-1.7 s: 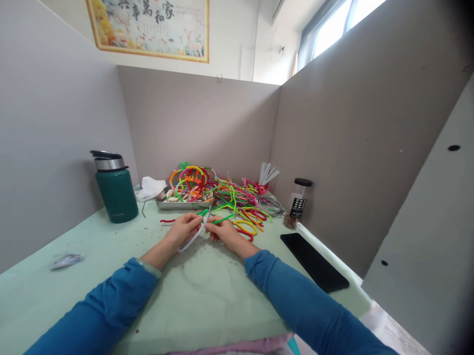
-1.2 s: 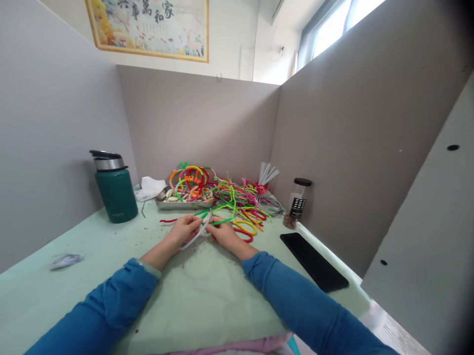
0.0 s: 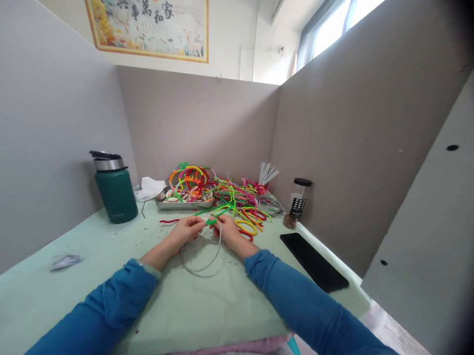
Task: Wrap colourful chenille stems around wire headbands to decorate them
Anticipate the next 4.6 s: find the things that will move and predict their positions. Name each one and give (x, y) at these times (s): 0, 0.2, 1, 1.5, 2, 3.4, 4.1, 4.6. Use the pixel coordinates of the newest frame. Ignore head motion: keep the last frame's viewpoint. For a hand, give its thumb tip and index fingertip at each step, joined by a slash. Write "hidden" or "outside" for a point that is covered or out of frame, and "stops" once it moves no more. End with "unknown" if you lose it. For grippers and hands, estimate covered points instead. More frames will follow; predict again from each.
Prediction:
grey wire headband: (201, 247) (201, 246) (200, 244) (198, 240) (194, 234) (194, 235) (198, 238) (199, 239)
left hand: (209, 222)/(204, 228) (209, 223)/(206, 225) (207, 220)/(205, 221) (205, 218)/(201, 221) (206, 221)/(200, 227) (207, 224)/(199, 233) (210, 230)/(203, 237) (210, 231)/(200, 238)
right hand: (209, 217)/(211, 225) (209, 217)/(211, 224) (208, 220)/(211, 223) (204, 227)/(204, 226) (204, 227)/(206, 232) (205, 224)/(207, 226) (206, 224)/(206, 227) (210, 216)/(208, 229)

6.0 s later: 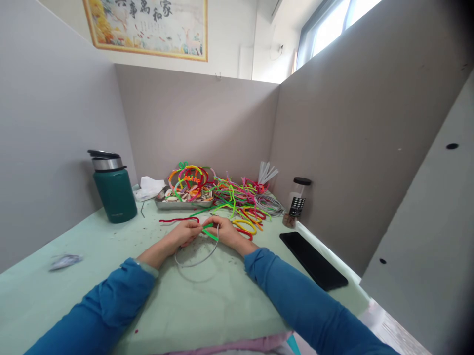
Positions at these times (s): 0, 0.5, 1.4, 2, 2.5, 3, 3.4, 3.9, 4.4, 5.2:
green chenille stem: (209, 232) (212, 237) (213, 237) (204, 227) (196, 216) (194, 213) stops

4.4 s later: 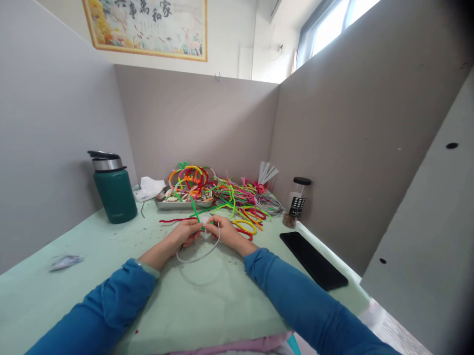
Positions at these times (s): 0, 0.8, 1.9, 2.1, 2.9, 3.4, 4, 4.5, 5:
green chenille stem: (196, 211) (197, 211) (195, 211) (194, 210) (198, 206) (198, 212) (205, 222) (207, 215) (208, 215)
left hand: (206, 223)/(199, 230) (205, 222)/(201, 230) (205, 219)/(198, 227) (205, 219)/(198, 226) (203, 221)/(204, 220) (205, 225)/(207, 223) (206, 226)/(205, 231) (204, 221)/(205, 223) (205, 221)/(207, 224)

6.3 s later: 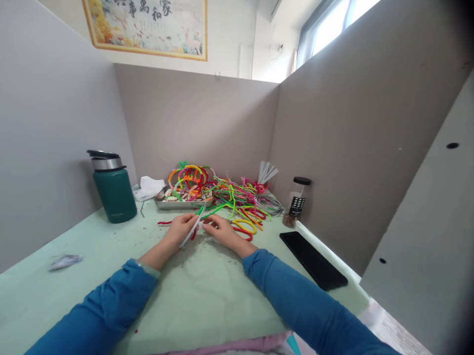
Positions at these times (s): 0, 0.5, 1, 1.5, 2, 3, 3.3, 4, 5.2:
grey wire headband: (193, 228) (192, 228) (191, 225) (190, 224) (192, 230) (196, 234) (198, 235) (199, 237) (198, 240)
green chenille stem: (202, 212) (205, 215) (205, 214) (205, 214) (210, 216) (215, 216) (213, 221) (213, 224) (211, 219)
right hand: (203, 226)/(202, 225) (207, 221)/(206, 226) (206, 221)/(205, 227) (207, 221)/(205, 224) (207, 221)/(210, 227) (207, 220)/(206, 229) (209, 217)/(204, 224) (207, 219)/(205, 224) (204, 227)/(206, 224)

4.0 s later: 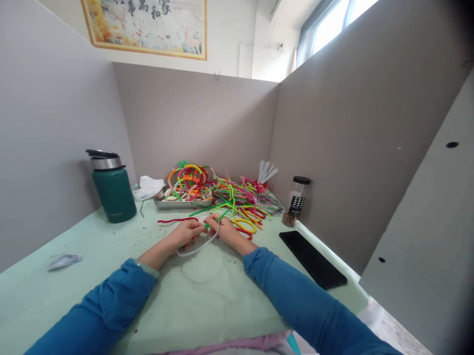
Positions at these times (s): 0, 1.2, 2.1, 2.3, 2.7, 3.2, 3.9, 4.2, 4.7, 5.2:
green chenille stem: (213, 223) (211, 218) (211, 215) (209, 215) (210, 217) (197, 216) (195, 225) (194, 225) (193, 225) (194, 217)
right hand: (206, 218)/(205, 223) (203, 227)/(206, 223) (204, 226)/(204, 226) (203, 227)/(207, 226) (202, 228)/(206, 228) (203, 225)/(205, 227) stops

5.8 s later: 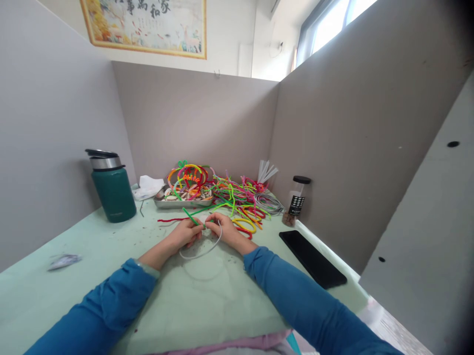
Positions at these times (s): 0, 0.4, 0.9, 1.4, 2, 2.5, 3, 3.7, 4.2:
left hand: (207, 226)/(202, 232) (207, 224)/(201, 234) (206, 223)/(200, 233) (206, 220)/(200, 228) (206, 220)/(198, 229) (205, 218)/(200, 228) (205, 217)/(199, 227) (205, 219)/(197, 229) (202, 214)/(200, 222)

